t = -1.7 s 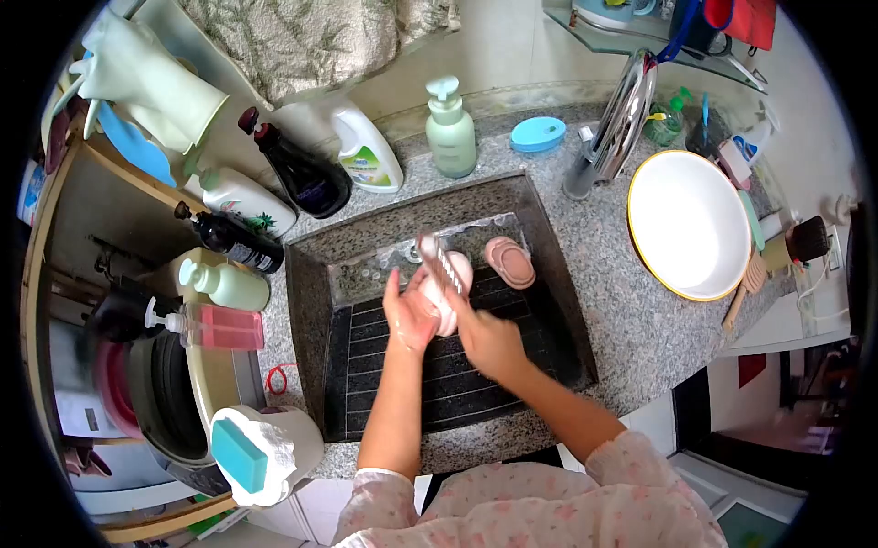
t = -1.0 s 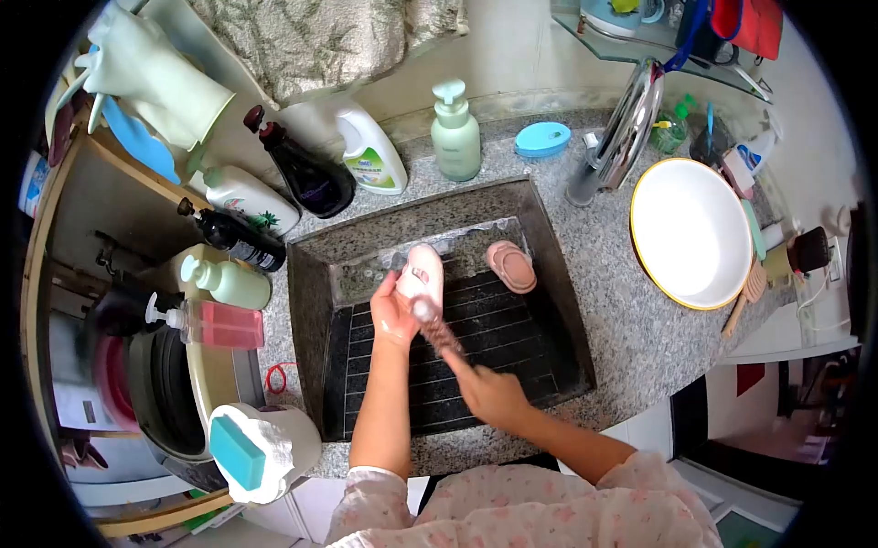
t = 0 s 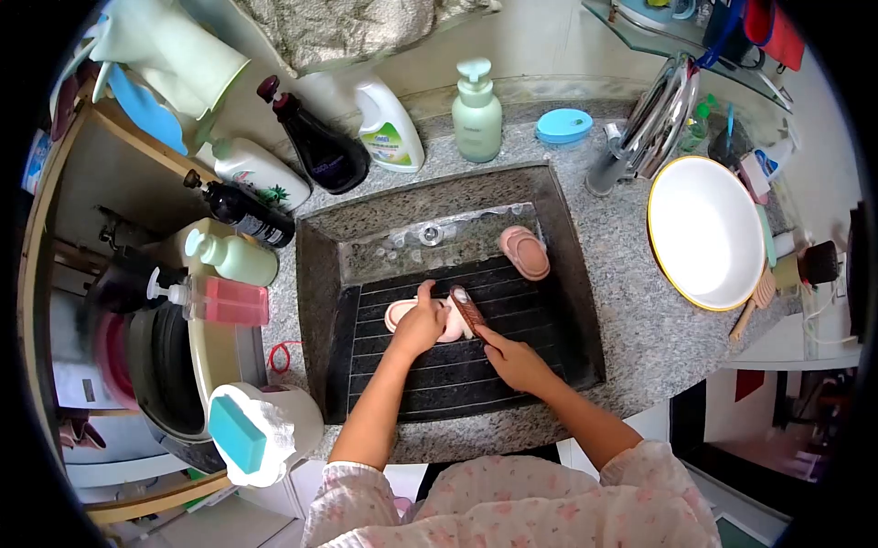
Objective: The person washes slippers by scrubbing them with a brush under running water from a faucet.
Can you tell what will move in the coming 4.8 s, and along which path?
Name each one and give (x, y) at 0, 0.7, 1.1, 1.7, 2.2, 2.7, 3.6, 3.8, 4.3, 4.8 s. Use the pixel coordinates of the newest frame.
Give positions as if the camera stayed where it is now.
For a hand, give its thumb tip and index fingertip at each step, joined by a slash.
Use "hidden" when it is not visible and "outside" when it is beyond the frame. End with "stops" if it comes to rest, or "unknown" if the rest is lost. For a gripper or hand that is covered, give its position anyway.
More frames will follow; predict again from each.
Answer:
small pink slipper: (431, 318) (423, 311) (425, 320) (431, 307) (427, 296) (416, 320) (411, 321) (431, 313) (426, 319) (397, 305)
brown-handled scrub brush: (469, 311) (445, 291) (433, 310) (448, 296) (455, 300) (423, 324) (472, 305) (445, 282) (425, 270) (445, 294)
left hand: (446, 312)/(427, 284) (439, 336)/(442, 313) (431, 331)/(435, 325) (434, 327)/(438, 318) (420, 303)/(426, 294) (397, 291)/(421, 286) (400, 311)/(415, 307) (408, 306)/(422, 299) (399, 303)/(435, 298) (373, 297)/(403, 281)
right hand: (488, 348)/(479, 323) (458, 324)/(449, 300) (452, 361)/(438, 331) (462, 338)/(453, 308) (470, 354)/(464, 319) (451, 370)/(436, 338) (475, 342)/(485, 305) (455, 329)/(469, 283) (446, 321)/(451, 325) (479, 350)/(473, 310)

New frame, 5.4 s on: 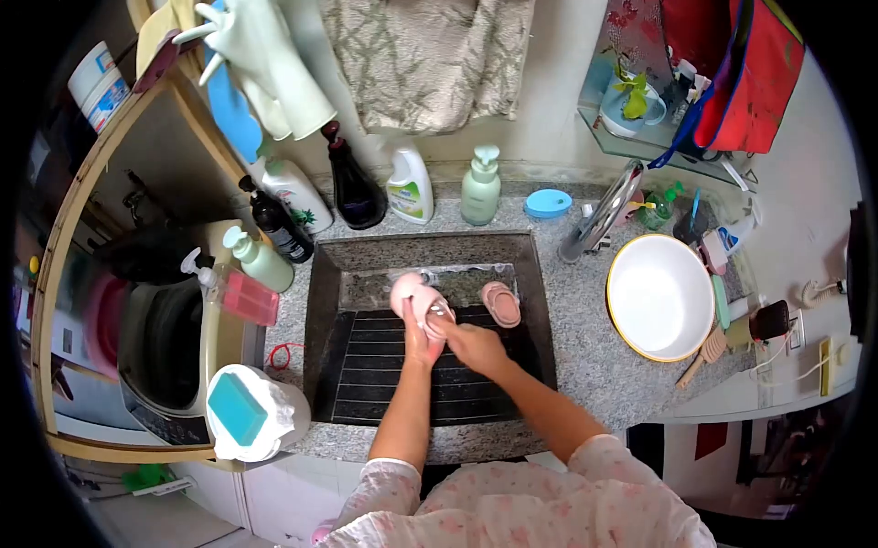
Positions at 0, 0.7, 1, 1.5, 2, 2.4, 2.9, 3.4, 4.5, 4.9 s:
small pink slipper: (421, 303) (434, 298) (442, 300) (421, 310) (480, 312) (500, 316) (499, 315) (485, 320) (451, 314) (462, 310)
brown-handled scrub brush: (443, 316) (458, 312) (467, 311) (477, 332) (647, 238) (626, 205) (626, 209) (623, 231) (474, 300) (482, 302)
left hand: (401, 300)/(428, 291) (415, 297)/(437, 288) (412, 305)/(442, 287) (393, 307)/(421, 292) (449, 307)/(478, 291) (472, 309)/(498, 296) (476, 305)/(499, 293) (464, 310)/(489, 312) (437, 300)/(455, 304) (443, 297)/(470, 298)
right hand: (450, 338)/(435, 315) (470, 335)/(453, 315) (475, 337)/(461, 316) (511, 357)/(490, 338) (617, 256)/(625, 266) (605, 224)/(614, 235) (606, 226)/(613, 237) (606, 273)/(610, 264) (475, 310)/(472, 317) (490, 309)/(477, 319)

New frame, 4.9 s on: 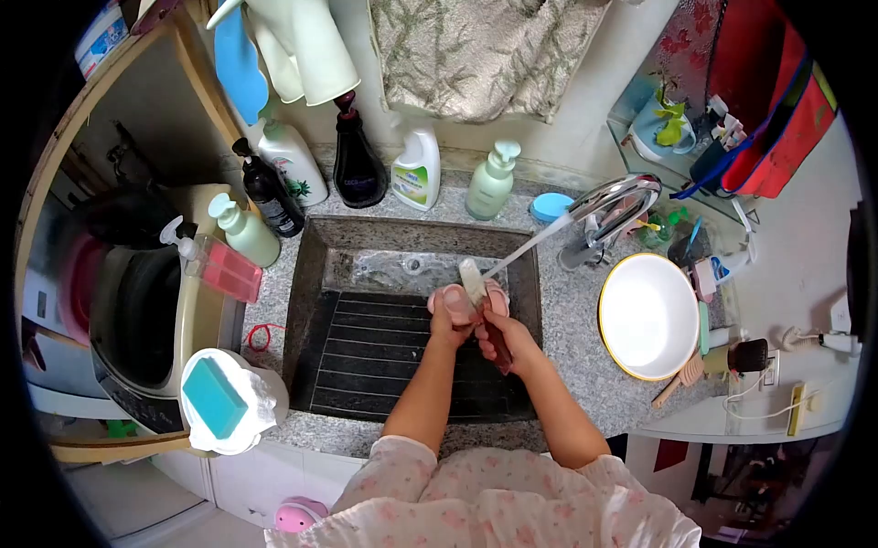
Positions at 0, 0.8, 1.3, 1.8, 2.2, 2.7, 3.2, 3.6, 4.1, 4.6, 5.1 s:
small pink slipper: (453, 304) (454, 298) (458, 297) (466, 291) (469, 271) (470, 301) (463, 313) (459, 298) (454, 290) (461, 287) (454, 273)
brown-handled scrub brush: (481, 303) (497, 313) (509, 320) (503, 278) (511, 291) (487, 299) (480, 280) (484, 278) (495, 281) (509, 298) (499, 300)
left hand: (436, 289)/(462, 293) (434, 286)/(458, 284) (438, 286)/(460, 284) (444, 278)/(468, 278) (441, 267)/(474, 260) (468, 294)/(469, 292) (462, 309)/(454, 294) (466, 314)/(442, 282) (461, 309)/(443, 277) (441, 286)/(459, 271) (426, 256)/(455, 251)
right hand: (489, 312)/(474, 320) (509, 323)/(500, 328) (524, 337)/(506, 334) (515, 295)/(502, 293) (523, 315)/(513, 305) (506, 327)/(505, 302) (492, 314)/(487, 291) (498, 313)/(494, 287) (506, 308)/(503, 285) (518, 331)/(518, 308) (511, 344)/(509, 315)

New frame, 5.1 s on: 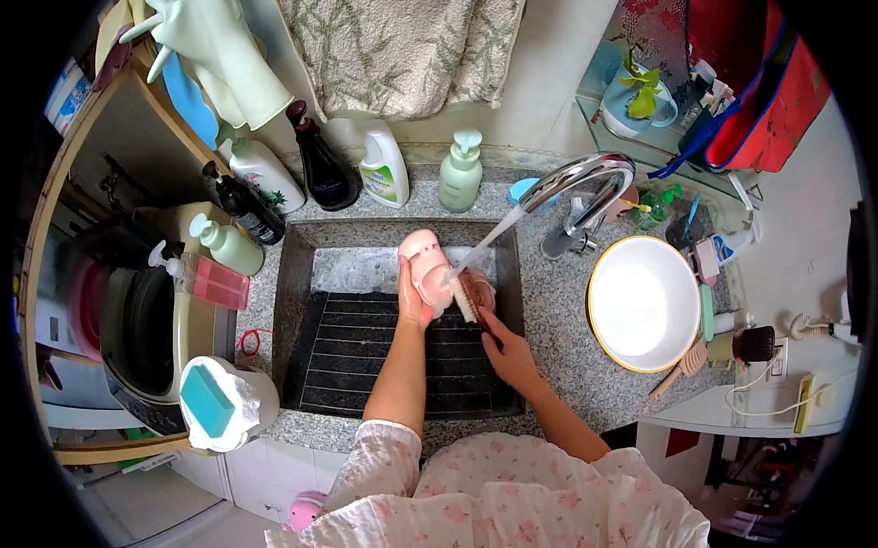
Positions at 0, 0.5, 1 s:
left hand: (398, 256)/(428, 248) (410, 269)/(425, 266) (389, 276)/(432, 260)
right hand: (485, 341)/(479, 312) (473, 322)/(456, 295) (459, 328)/(443, 302)

